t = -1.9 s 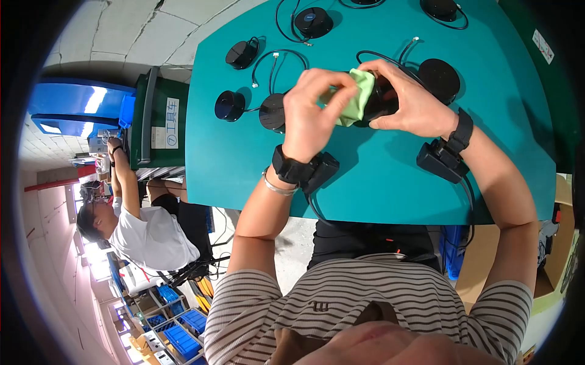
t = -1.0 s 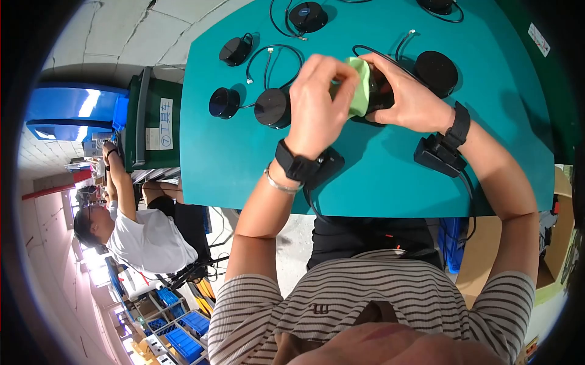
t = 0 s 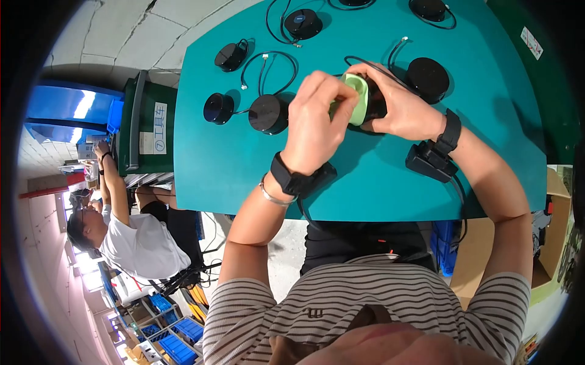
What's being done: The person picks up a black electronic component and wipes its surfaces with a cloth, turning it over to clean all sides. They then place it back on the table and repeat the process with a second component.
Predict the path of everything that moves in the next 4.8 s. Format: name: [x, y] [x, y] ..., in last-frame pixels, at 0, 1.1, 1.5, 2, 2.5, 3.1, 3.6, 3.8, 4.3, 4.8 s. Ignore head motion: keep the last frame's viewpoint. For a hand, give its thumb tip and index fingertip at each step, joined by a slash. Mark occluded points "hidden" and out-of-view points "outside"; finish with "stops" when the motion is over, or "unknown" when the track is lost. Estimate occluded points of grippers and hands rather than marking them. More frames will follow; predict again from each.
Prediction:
black round component with cable: [374, 100] [373, 101] [362, 100] [368, 98] [365, 98] [371, 99] [365, 97] [362, 98] [370, 97] [372, 96]
light green cloth: [356, 99] [353, 98] [328, 91] [349, 89] [349, 90] [354, 89] [348, 91] [330, 93] [351, 90] [355, 88]
left hand: [353, 96]/[348, 92] [349, 94]/[343, 91] [325, 81]/[322, 78] [350, 89]/[341, 85] [346, 87]/[339, 84] [355, 94]/[346, 89] [346, 74]/[338, 71] [317, 71]/[319, 71] [350, 89]/[341, 86] [354, 89]/[343, 87]
right hand: [366, 128]/[346, 72] [367, 125]/[350, 73] [368, 127]/[347, 80] [363, 121]/[353, 67] [363, 123]/[355, 66] [361, 121]/[356, 62] [362, 120]/[353, 68] [363, 125]/[349, 78] [364, 121]/[356, 62] [362, 120]/[353, 65]

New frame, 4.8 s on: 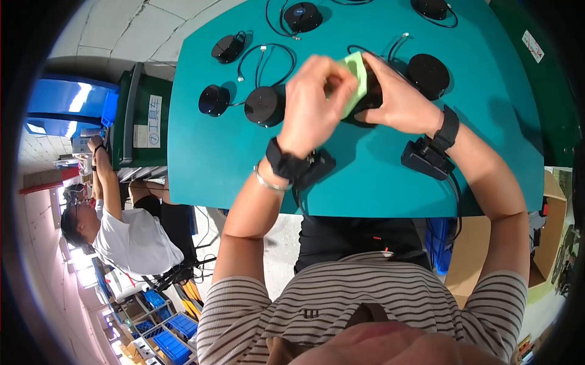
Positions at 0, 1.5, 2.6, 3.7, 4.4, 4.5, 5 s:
black round component with cable: [371, 89] [366, 92] [362, 41] [383, 104] [348, 95] [350, 92] [341, 98]
light green cloth: [355, 80] [349, 85] [321, 89] [355, 104] [318, 74] [319, 75] [341, 94]
left hand: [354, 82]/[343, 80] [349, 73]/[340, 72] [304, 58]/[319, 52] [352, 103]/[360, 81] [285, 62]/[306, 47] [291, 61]/[313, 48] [328, 73]/[341, 62]
right hand: [361, 114]/[353, 58] [361, 118]/[351, 60] [391, 29]/[342, 55] [373, 78]/[342, 93] [338, 125]/[358, 63] [339, 124]/[359, 61] [350, 128]/[335, 81]

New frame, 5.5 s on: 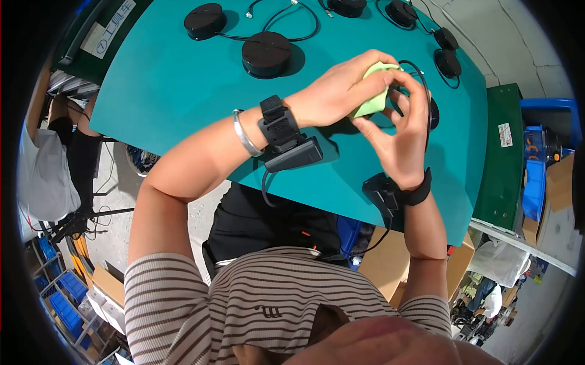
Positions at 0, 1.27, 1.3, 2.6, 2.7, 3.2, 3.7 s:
light green cloth: [375, 91] [359, 65] [359, 64] [375, 72] [374, 73] [370, 71] [377, 80]
left hand: [387, 77]/[397, 68] [361, 34]/[390, 52] [358, 32]/[389, 50] [378, 76]/[384, 54] [373, 86]/[378, 70] [372, 76]/[369, 72] [372, 89]/[371, 81]
right hand: [353, 121]/[389, 72] [359, 116]/[402, 68] [359, 115]/[403, 68] [362, 112]/[397, 71] [361, 113]/[392, 71] [360, 115]/[387, 72] [362, 109]/[385, 73]

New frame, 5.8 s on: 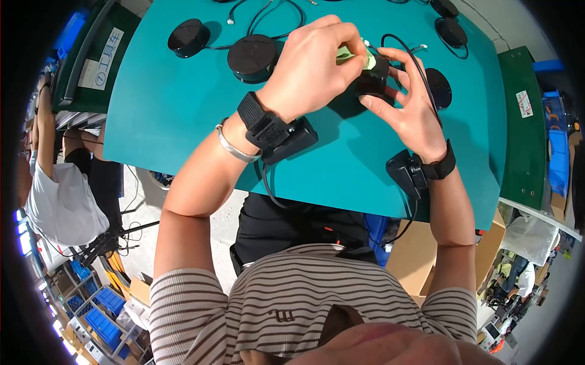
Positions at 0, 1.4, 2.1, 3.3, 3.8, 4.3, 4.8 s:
light green cloth: hidden [359, 63] [370, 69] [361, 54] [366, 74] [366, 66] [364, 66]

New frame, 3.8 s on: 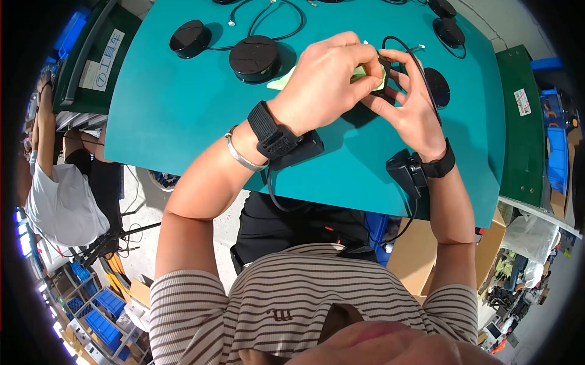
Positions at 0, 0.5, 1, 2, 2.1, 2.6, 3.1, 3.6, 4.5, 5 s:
black round component with cable: [378, 76] [378, 81] [378, 79] [380, 81] [380, 79] [378, 83] [376, 84] [373, 79] [377, 91] [379, 92]
light green cloth: [366, 73] [366, 66] [364, 66] [371, 66] [371, 61] [371, 70] [369, 67] [366, 63] [369, 66] [365, 65]
left hand: [376, 78]/[371, 71] [373, 67]/[365, 60] [372, 72]/[366, 65] [381, 78]/[368, 69] [381, 74]/[367, 67] [382, 74]/[363, 65] [380, 74]/[363, 63] [378, 74]/[361, 62] [373, 76]/[370, 66] [374, 81]/[366, 67]

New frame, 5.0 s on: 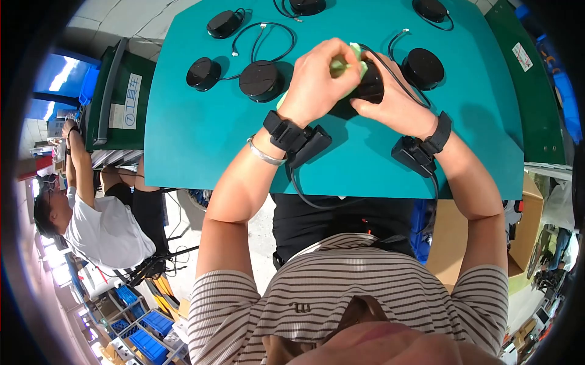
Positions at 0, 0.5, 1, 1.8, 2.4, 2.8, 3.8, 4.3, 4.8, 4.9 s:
light green cloth: [348, 64] [346, 78] [360, 77] [345, 83] [357, 79] [356, 85] [332, 88] [340, 104] stops
left hand: [360, 75]/[350, 65] [361, 75]/[353, 67] [367, 84]/[373, 55] [361, 67]/[371, 52] [371, 79]/[376, 52] [368, 94]/[375, 54] [354, 61]/[349, 62] [366, 93]/[352, 86] [366, 93]/[348, 87] [365, 92]/[347, 86]
right hand: [358, 101]/[356, 53] [357, 102]/[360, 60] [354, 103]/[362, 59] [350, 104]/[366, 60] [352, 104]/[369, 55] [352, 108]/[366, 57] [350, 115]/[359, 64] [351, 114]/[361, 64] stops

